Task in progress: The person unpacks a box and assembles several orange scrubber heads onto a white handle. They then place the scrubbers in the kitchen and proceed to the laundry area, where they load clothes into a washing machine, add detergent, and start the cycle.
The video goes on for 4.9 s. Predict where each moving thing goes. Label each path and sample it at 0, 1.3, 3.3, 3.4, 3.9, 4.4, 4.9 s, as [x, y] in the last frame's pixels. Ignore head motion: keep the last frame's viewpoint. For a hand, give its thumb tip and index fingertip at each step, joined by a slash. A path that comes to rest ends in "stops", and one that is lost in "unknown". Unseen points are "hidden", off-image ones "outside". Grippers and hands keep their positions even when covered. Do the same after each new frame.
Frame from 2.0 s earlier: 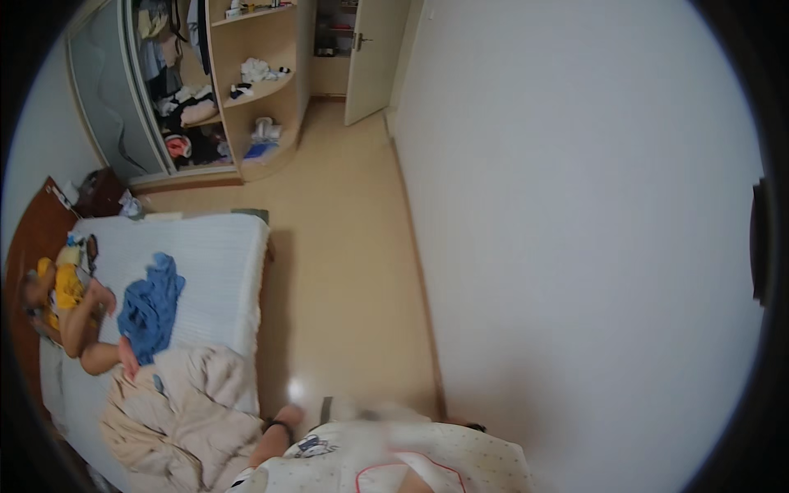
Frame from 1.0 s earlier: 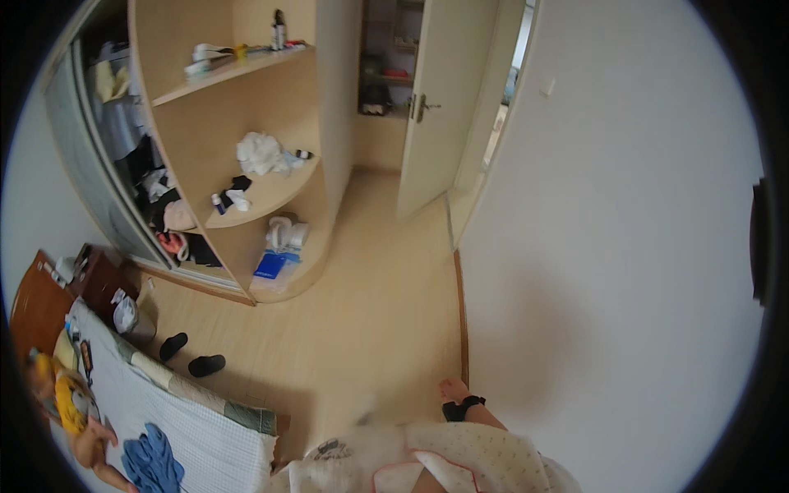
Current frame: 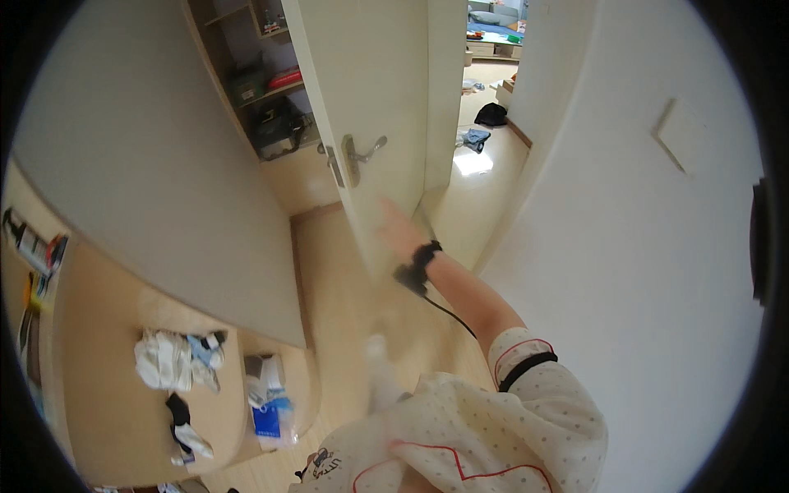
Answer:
cream door: [376, 123] [353, 103] hidden hidden hidden hidden hidden
left hand: [328, 447]/[326, 450] [276, 162]/[273, 171] [441, 51]/[441, 54] [434, 44]/[434, 47] [395, 25]/[394, 28] [393, 33]/[394, 38] [391, 23]/[392, 25]
right hand: [378, 231]/[384, 195] [474, 178]/[472, 180] [516, 94]/[517, 96] [514, 91]/[514, 93] [420, 34]/[418, 37] [392, 33]/[390, 39] [400, 30]/[396, 31]

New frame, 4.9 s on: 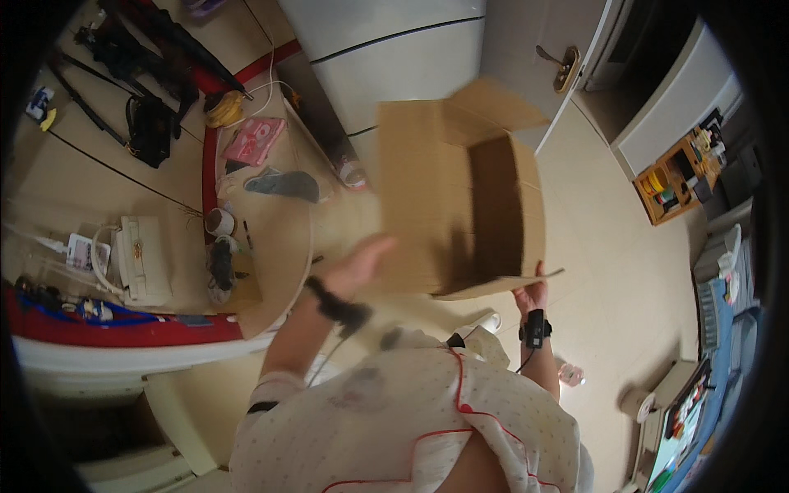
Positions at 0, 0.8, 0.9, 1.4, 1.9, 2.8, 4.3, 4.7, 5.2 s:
open cardboard box: [462, 197] [634, 199] [644, 201] [665, 197] [660, 181] [611, 172] [630, 184] stops
left hand: [392, 242]/[408, 245] [635, 228]/[629, 235] [637, 222]/[631, 227] [652, 204]/[651, 210] [638, 185]/[638, 191] [597, 191]/[595, 192] [601, 188]/[599, 188] [622, 219]/[619, 218] [619, 295]/[615, 297]
right hand: [545, 265]/[527, 255] [653, 252]/[631, 255] [655, 248]/[636, 253] [663, 246]/[657, 243] [666, 211]/[661, 208] [626, 218]/[621, 219] [610, 219]/[607, 220] [613, 244]/[611, 244] [591, 306]/[589, 308]

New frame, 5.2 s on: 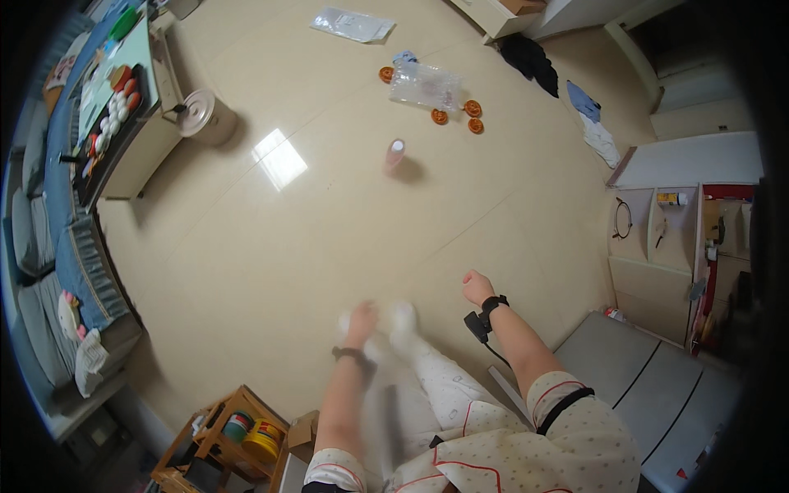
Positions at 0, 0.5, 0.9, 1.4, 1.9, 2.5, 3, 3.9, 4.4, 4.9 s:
clear air-column packaging: [425, 86] [425, 86] [425, 86] [427, 79] [411, 100] [419, 87] stops
white scrubber handle: hidden hidden hidden [450, 78] [449, 77] [449, 73] [455, 75] [473, 45] [474, 46] [481, 43]
blue cardboard sleeve: [406, 58] [406, 58] [406, 58] [406, 58] [406, 58] [406, 58] [406, 58] [458, 56] [460, 57] [467, 52]
left hand: [374, 310]/[371, 304] [400, 256]/[395, 254] [429, 136]/[425, 134] [456, 102]/[457, 87] [423, 102]/[415, 96] [439, 83]/[429, 78] [436, 77]/[434, 78] [452, 63]/[449, 57] [456, 70]/[453, 64] [456, 77]/[457, 70]
right hand: [468, 288]/[465, 283] [486, 224]/[486, 219] [498, 159]/[496, 156] [489, 126]/[485, 118] [458, 110]/[457, 103] [461, 101]/[459, 102] [467, 104]/[463, 104] [476, 71]/[473, 69] [473, 67]/[475, 66] [476, 70]/[481, 67]

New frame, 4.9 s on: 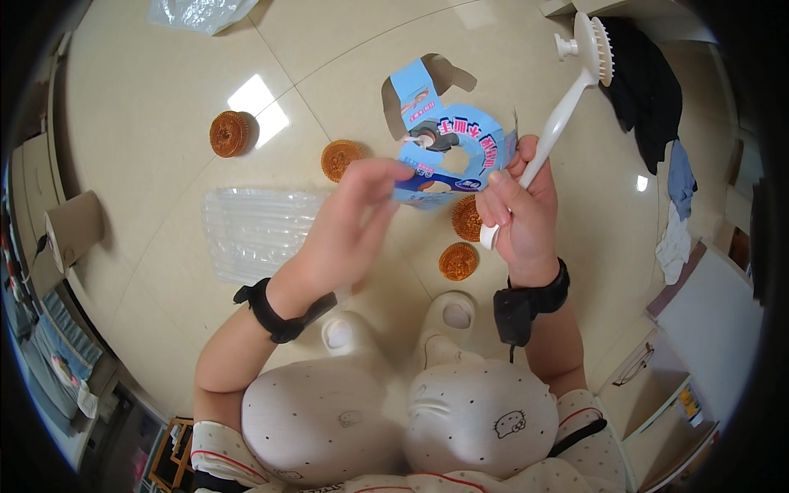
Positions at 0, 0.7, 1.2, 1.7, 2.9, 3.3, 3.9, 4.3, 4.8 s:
white scrubber handle: [571, 99] [505, 127] [450, 157] [389, 160] [407, 187] [394, 194] [353, 215] [394, 222] [405, 240]
blue cardboard sleeve: [446, 138] [271, 97] [245, 87] stops
orange scrubber head: [341, 160] [341, 160] [344, 139] [334, 126] [379, 180] [382, 189] [375, 194] [380, 194] [390, 206]
left hand: [392, 206]/[404, 173] [307, 152]/[285, 107] [352, 141]/[348, 132] [302, 115]/[371, 108] [419, 223]/[381, 124] [409, 224]/[391, 137] [362, 183]/[411, 176] [363, 165]/[386, 153] [404, 226]/[387, 150]
right hand: [494, 175]/[519, 154] [506, 180]/[487, 165] [479, 217]/[458, 197] [466, 225]/[455, 186] [444, 201]/[446, 175] [436, 208]/[438, 153] [414, 210]/[408, 167] [431, 188]/[417, 162] [442, 184]/[414, 160]

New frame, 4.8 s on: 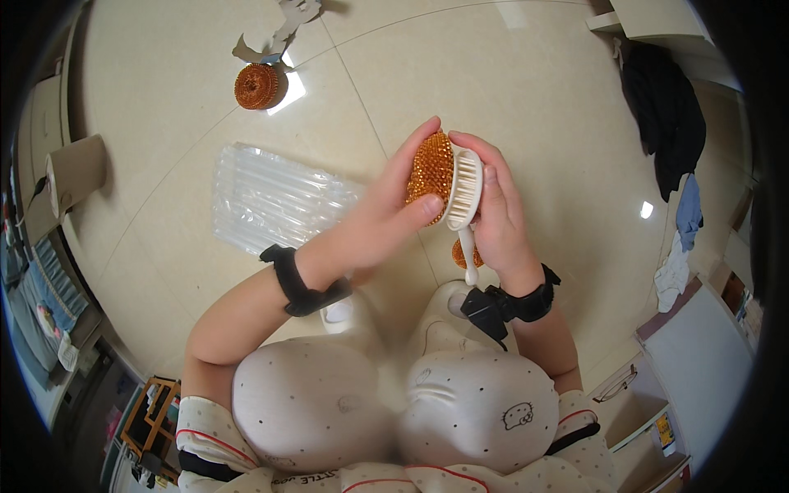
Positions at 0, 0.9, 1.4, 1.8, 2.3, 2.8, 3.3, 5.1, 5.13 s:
clear air-column packaging: [284, 201] [284, 201] [284, 201] [284, 201] [249, 164] [205, 133] [175, 120] [157, 115] [157, 115]
white scrubber handle: [464, 207] [519, 216] [525, 204] [518, 238] [468, 250] [473, 243] [474, 246] [444, 270] [437, 270]
orange scrubber head: [430, 176] [525, 137] [513, 177] [503, 210] [446, 243] [450, 237] [452, 238] [420, 225] [410, 228]
orange scrubber head: [259, 86] [259, 86] [256, 83] [350, 262] [322, 277] [304, 191] [271, 162] [328, 299] [332, 303]
orange scrubber head: [496, 204] [496, 204] [495, 208] [482, 249] [454, 271] [450, 269] [451, 271] [416, 276] [410, 278]
orange scrubber head: [466, 253] [466, 253] [466, 253] hidden hidden hidden hidden [397, 272] [393, 275]
orange scrubber head: hidden hidden hidden hidden [298, 184] [298, 184] [222, 126] hidden hidden
left hand: [443, 199]/[431, 120] [311, 105]/[292, 75] [266, 93]/[232, 80] [343, 252]/[348, 244] [319, 285]/[314, 259] [300, 199]/[287, 174] [266, 166]/[249, 147] [323, 293]/[336, 246] [328, 306]/[341, 256]
right hand: [484, 164]/[456, 135] [520, 182]/[513, 171] [493, 215]/[513, 192] [486, 260]/[488, 236] [452, 281]/[460, 247] [450, 279]/[454, 246] [453, 282]/[456, 249] [426, 280]/[422, 253] [418, 280]/[414, 255]

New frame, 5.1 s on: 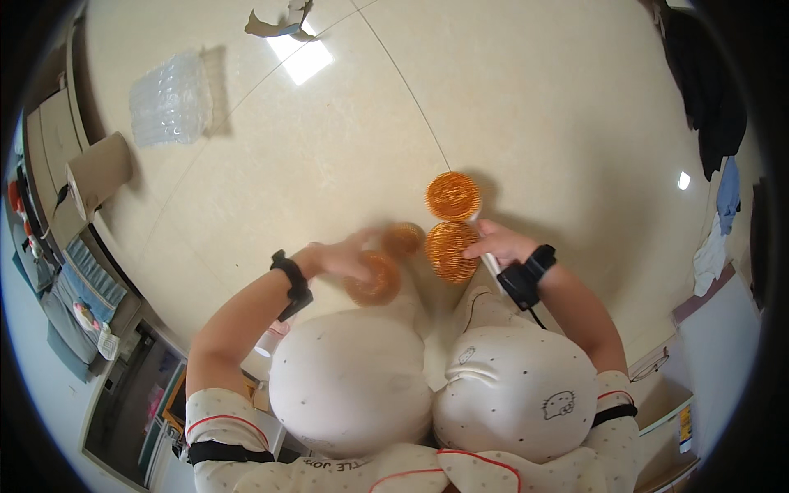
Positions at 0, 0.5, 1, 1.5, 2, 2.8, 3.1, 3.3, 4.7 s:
white scrubber handle: [481, 240] [517, 294] hidden hidden outside [126, 464] [117, 441] [103, 420] [112, 397]
orange scrubber head: [452, 196] [487, 183] hidden hidden outside [122, 459] [113, 436] [98, 414] [106, 396]
orange scrubber head: [372, 279] [417, 307] hidden outside outside [185, 482] [163, 459] [140, 440] [146, 421]
orange scrubber head: [454, 250] [475, 271] hidden hidden outside [133, 465] [122, 441] [107, 418] [112, 398]
orange scrubber head: [435, 246] [411, 452] hidden hidden outside [138, 464] [126, 440] [110, 417] [114, 399]
orange scrubber head: hidden hidden hidden hidden outside [173, 484] [154, 463] [133, 445] hidden
orange scrubber head: [403, 239] [407, 259] hidden hidden outside [178, 487] [159, 466] [137, 448] [145, 427]
left hand: [368, 280]/[380, 227] [419, 310]/[406, 229] unknown
right hand: [461, 251]/[457, 224] [481, 274]/[474, 229] unknown

